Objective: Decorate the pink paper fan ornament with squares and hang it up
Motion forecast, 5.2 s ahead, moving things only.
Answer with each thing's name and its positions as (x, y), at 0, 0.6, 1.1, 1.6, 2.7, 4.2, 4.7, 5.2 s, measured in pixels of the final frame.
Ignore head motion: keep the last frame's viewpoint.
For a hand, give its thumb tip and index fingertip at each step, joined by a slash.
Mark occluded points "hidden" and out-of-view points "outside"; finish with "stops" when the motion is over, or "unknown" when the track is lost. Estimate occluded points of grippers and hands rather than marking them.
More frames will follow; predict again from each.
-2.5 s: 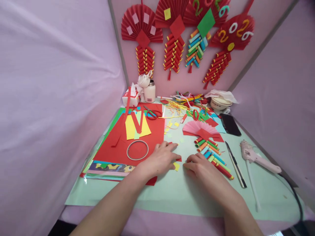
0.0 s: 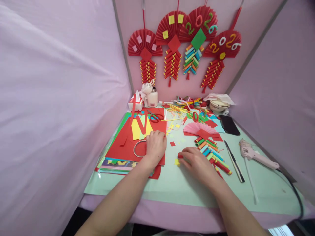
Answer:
thin silver ring: (141, 149) (141, 149) (141, 149) (141, 149) (142, 149) (174, 116) stops
large red paper sheet: (138, 140) (138, 140) (138, 140) (138, 140) (138, 140) (138, 140) (143, 137) (143, 131)
left hand: (165, 137)/(165, 138) (142, 120)/(143, 119) (137, 130)/(136, 131) unknown
right hand: (182, 158)/(179, 157) (182, 159)/(177, 158) (181, 161)/(178, 160) (181, 161)/(178, 161) (180, 163)/(176, 161) (177, 164)/(175, 162) (170, 160)/(168, 157) (166, 148)/(164, 146)

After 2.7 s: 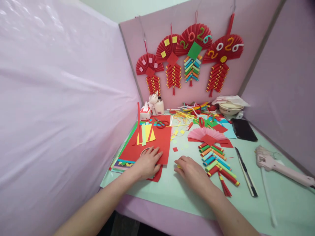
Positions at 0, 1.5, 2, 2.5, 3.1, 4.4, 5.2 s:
thin silver ring: (147, 153) (178, 122) stops
large red paper sheet: (148, 142) (148, 142) (149, 142) (148, 137) (152, 130) (153, 132) (151, 133)
left hand: (160, 166)/(162, 153) (177, 137)/(175, 126) (160, 168)/(156, 146) (152, 152)/(154, 144) (147, 136)/(148, 135) (148, 140)/(148, 142) (148, 141)/(147, 143)
right hand: (178, 168)/(175, 166) (176, 169)/(175, 167) (171, 165)/(169, 161) (164, 152)/(164, 151) (155, 165)/(156, 155) (139, 162)/(142, 156) (140, 163)/(141, 162)

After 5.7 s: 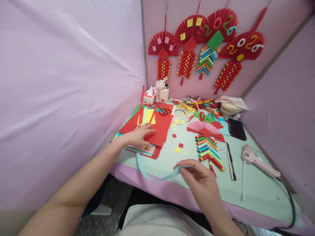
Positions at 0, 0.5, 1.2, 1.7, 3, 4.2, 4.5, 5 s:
red-handled scissors: (161, 109) (161, 109) (161, 109) (161, 109) (161, 109) (171, 108) (174, 107) (191, 146)
long light blue paper strip: (157, 179) (189, 176) (167, 122) (168, 132) (174, 129) (154, 116) (155, 116) (162, 127)
left hand: (152, 145)/(155, 131) (175, 176)/(193, 173) (171, 130)/(172, 122) (171, 140)/(172, 133) (170, 139)/(171, 130) (151, 126)/(152, 126) (151, 124)/(151, 124) (157, 138)/(156, 140)
right hand: (180, 168)/(176, 166) (201, 210)/(192, 204) (182, 169)/(177, 163) (169, 170)/(168, 158) (170, 133)/(171, 135) unknown

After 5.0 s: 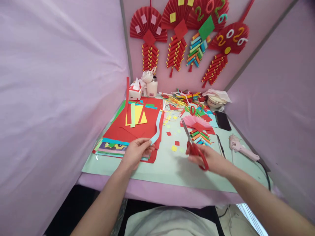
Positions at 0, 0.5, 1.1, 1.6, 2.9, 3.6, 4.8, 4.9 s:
red-handled scissors: (193, 146) (164, 170) (154, 163) (152, 163) (152, 163) (174, 170) (199, 193) (199, 195)
long light blue paper strip: (158, 127) (152, 132) (152, 133) (152, 133) (153, 133) (161, 134) stops
small light blue paper square: hidden hidden hidden hidden hidden (144, 144) (176, 160) (180, 162)
left hand: (153, 141)/(152, 142) (140, 147)/(140, 150) (136, 149)/(137, 152) (136, 150)/(135, 153) (136, 150)/(135, 154) (144, 144)/(143, 145) (175, 162)/(176, 157) (179, 164)/(180, 159)
right hand: (187, 156)/(187, 154) (160, 174)/(161, 183) (150, 164)/(154, 177) (147, 166)/(153, 176) (147, 167)/(156, 174) (175, 181)/(177, 170) (196, 210)/(195, 196) (196, 213)/(196, 204)

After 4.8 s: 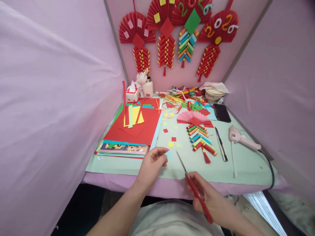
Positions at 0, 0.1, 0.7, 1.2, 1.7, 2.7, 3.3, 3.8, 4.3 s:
red-handled scissors: (191, 184) (190, 186) (188, 183) (188, 183) (187, 184) (196, 169) (190, 160) (196, 162) (196, 162)
small light blue paper square: (168, 155) (173, 156) (174, 161) (173, 161) (174, 162) (168, 154) (163, 150) stops
left hand: (167, 156)/(168, 151) (171, 158)/(172, 153) (172, 162)/(173, 158) (171, 162)/(173, 157) (171, 163)/(173, 159) (168, 154)/(166, 152) (162, 151)/(160, 151) (165, 150)/(161, 151) (164, 148)/(162, 149)
right hand: (187, 200)/(188, 187) (186, 202)/(189, 194) (187, 188)/(188, 194) (185, 189)/(188, 194) (184, 187)/(188, 194) (192, 175)/(197, 173) (191, 167)/(193, 160) (176, 162)/(176, 163) (177, 158)/(175, 163)

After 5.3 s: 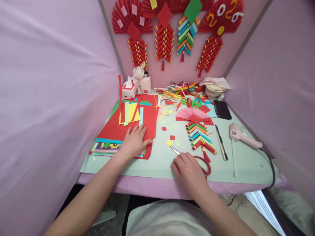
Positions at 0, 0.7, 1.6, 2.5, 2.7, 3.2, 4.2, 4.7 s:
red-handled scissors: (195, 161) (188, 160) (194, 159) (179, 157) (179, 157) (179, 158) (184, 158) (185, 160)
long light blue paper strip: (141, 122) (136, 128) stops
small yellow paper square: (169, 143) (169, 143) (167, 132) (168, 135) stops
left hand: (150, 139)/(146, 128) (166, 143)/(168, 139) (169, 131)/(165, 131) (171, 135)/(167, 134) (172, 135)/(167, 134) (172, 136)/(168, 134) (171, 138)/(168, 135) (171, 135)/(170, 134)
right hand: (175, 162)/(175, 167) (187, 161)/(187, 160) (190, 168)/(190, 161) (173, 156)/(178, 162) (173, 156)/(178, 161) (172, 158)/(179, 162) (177, 158)/(183, 163) (179, 164)/(184, 164)

